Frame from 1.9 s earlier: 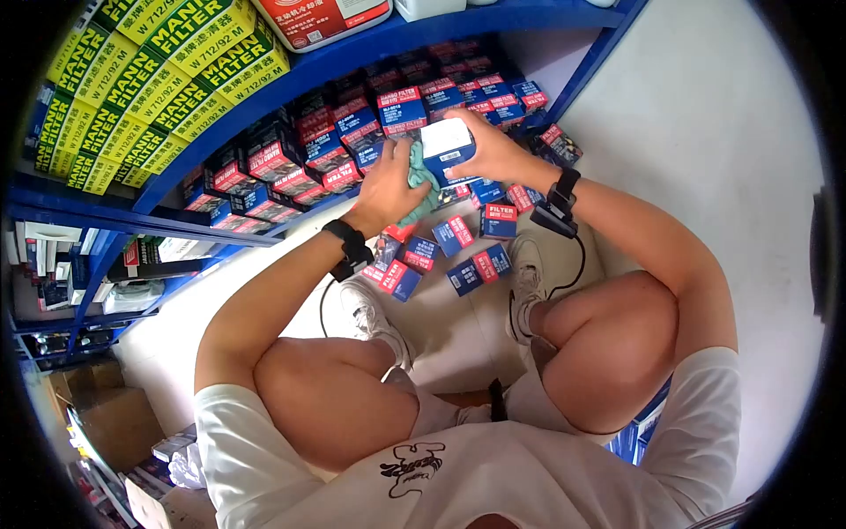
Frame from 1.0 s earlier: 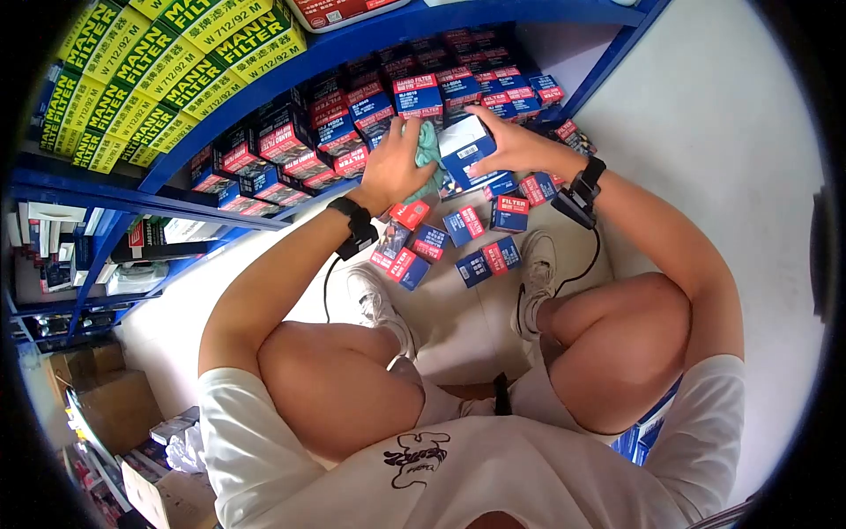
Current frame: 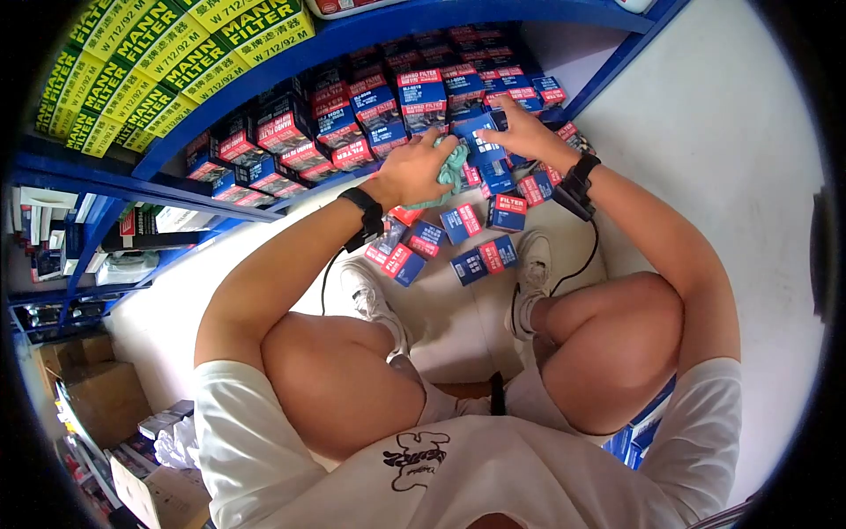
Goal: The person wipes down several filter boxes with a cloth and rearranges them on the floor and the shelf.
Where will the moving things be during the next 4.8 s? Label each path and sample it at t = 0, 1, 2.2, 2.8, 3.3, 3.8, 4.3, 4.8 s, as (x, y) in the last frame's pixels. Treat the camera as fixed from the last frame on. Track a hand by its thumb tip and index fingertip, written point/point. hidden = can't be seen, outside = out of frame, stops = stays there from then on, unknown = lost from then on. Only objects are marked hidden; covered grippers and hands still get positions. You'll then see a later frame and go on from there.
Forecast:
larger blue and red filter box: (481, 139) (468, 100) (472, 110) (468, 105) (466, 103) (464, 103) (461, 94) (464, 94)
left hand: (445, 183)/(453, 140) (456, 177)/(477, 136) (461, 172)/(470, 130) (461, 166)/(461, 125) (458, 168)/(456, 126) (457, 168)/(457, 121) (460, 158)/(453, 107) (438, 179)/(438, 141)
right hand: (478, 134)/(493, 97) (460, 114)/(480, 85) (488, 125)/(490, 101) (479, 118)/(491, 111) (479, 113)/(488, 106) (477, 130)/(473, 126) (478, 130)/(467, 108) (479, 141)/(469, 129)

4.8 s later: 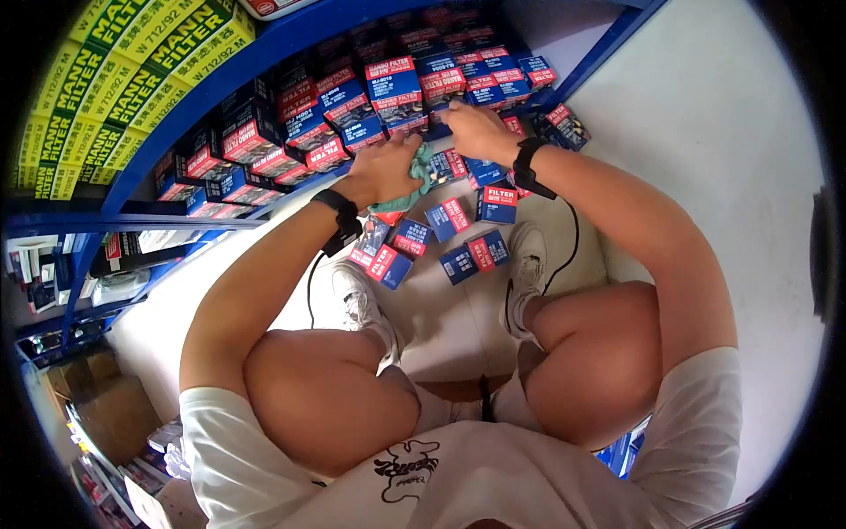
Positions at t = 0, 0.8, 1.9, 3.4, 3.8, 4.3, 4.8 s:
teal cleaning cloth: (418, 179) (386, 188) (377, 183) (420, 180) (425, 183) (432, 190) (442, 178)
small blue and red filter box: (411, 238) (411, 238) (398, 234) (473, 170) (513, 166) (526, 170) (528, 181)
left hand: (417, 178)/(415, 135) (383, 193)/(379, 152) (373, 191)/(367, 149) (419, 185)/(418, 140) (423, 189)/(424, 147) (428, 201)/(433, 158) (438, 187)/(437, 148)
right hand: (461, 133)/(450, 119) (430, 208)/(425, 203) (402, 236)/(401, 231) (476, 166)/(463, 143) (500, 163)/(505, 149) (514, 167)/(519, 147) (524, 180)/(517, 139)

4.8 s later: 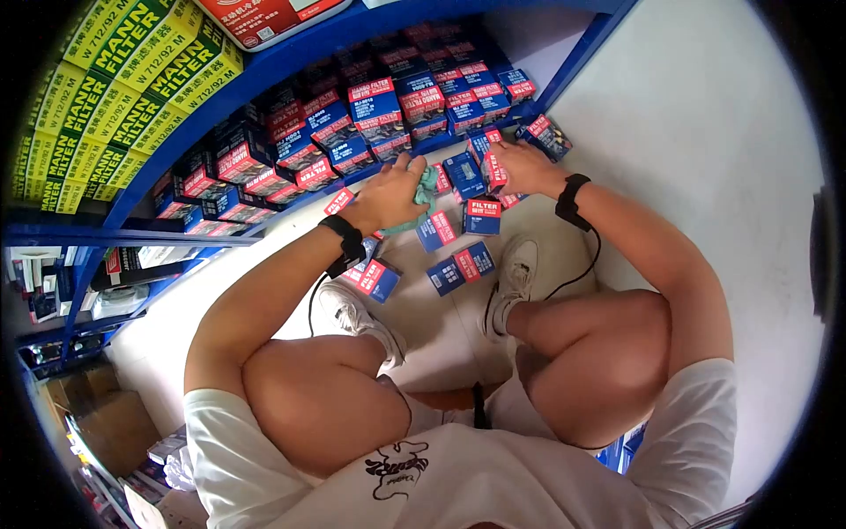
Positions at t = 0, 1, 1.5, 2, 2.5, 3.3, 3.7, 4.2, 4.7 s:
teal cleaning cloth: (424, 193) (435, 163) (406, 170) (423, 160) (426, 162) (419, 169) (426, 164) (405, 157) (417, 156)
small blue and red filter box: (490, 161) (456, 148) (446, 135) (447, 149) (446, 153) (447, 148) (446, 151) (444, 139) (446, 149)
left hand: (421, 202)/(419, 165) (434, 172)/(428, 127) (406, 176)/(392, 135) (424, 169)/(415, 127) (424, 173)/(415, 130) (413, 178)/(409, 132) (422, 171)/(412, 131) (405, 165)/(392, 123) (415, 163)/(407, 122)
right hand: (506, 192)/(498, 152) (455, 181)/(437, 113) (453, 156)/(445, 99) (445, 175)/(430, 122) (438, 179)/(427, 132) (450, 173)/(435, 118) (448, 179)/(431, 130) (451, 162)/(445, 113) (448, 173)/(431, 122)

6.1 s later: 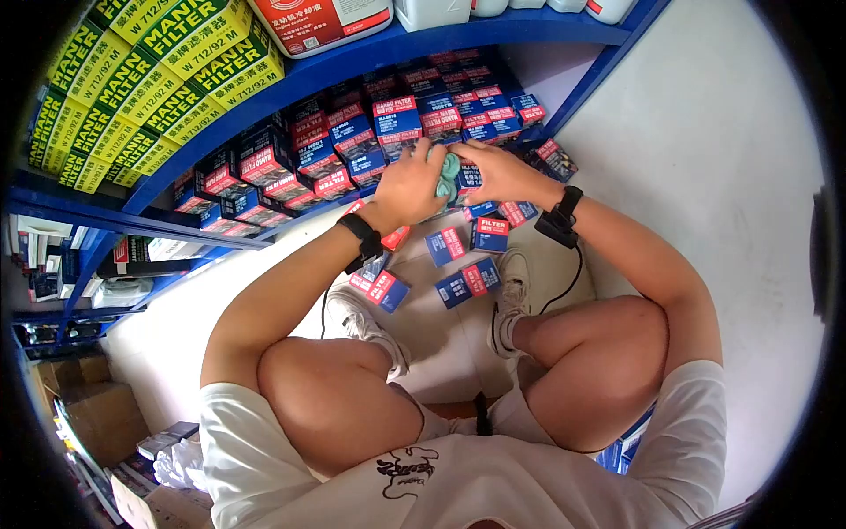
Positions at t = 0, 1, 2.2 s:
teal cleaning cloth: (448, 177) (428, 177) (407, 196)
small blue and red filter box: (468, 177) (459, 158) (485, 170)
left hand: (441, 193)/(441, 150) (429, 186)/(419, 145) (397, 213)/(403, 170)
right hand: (469, 198)/(448, 146) (471, 183)/(459, 130) (501, 189)/(487, 143)

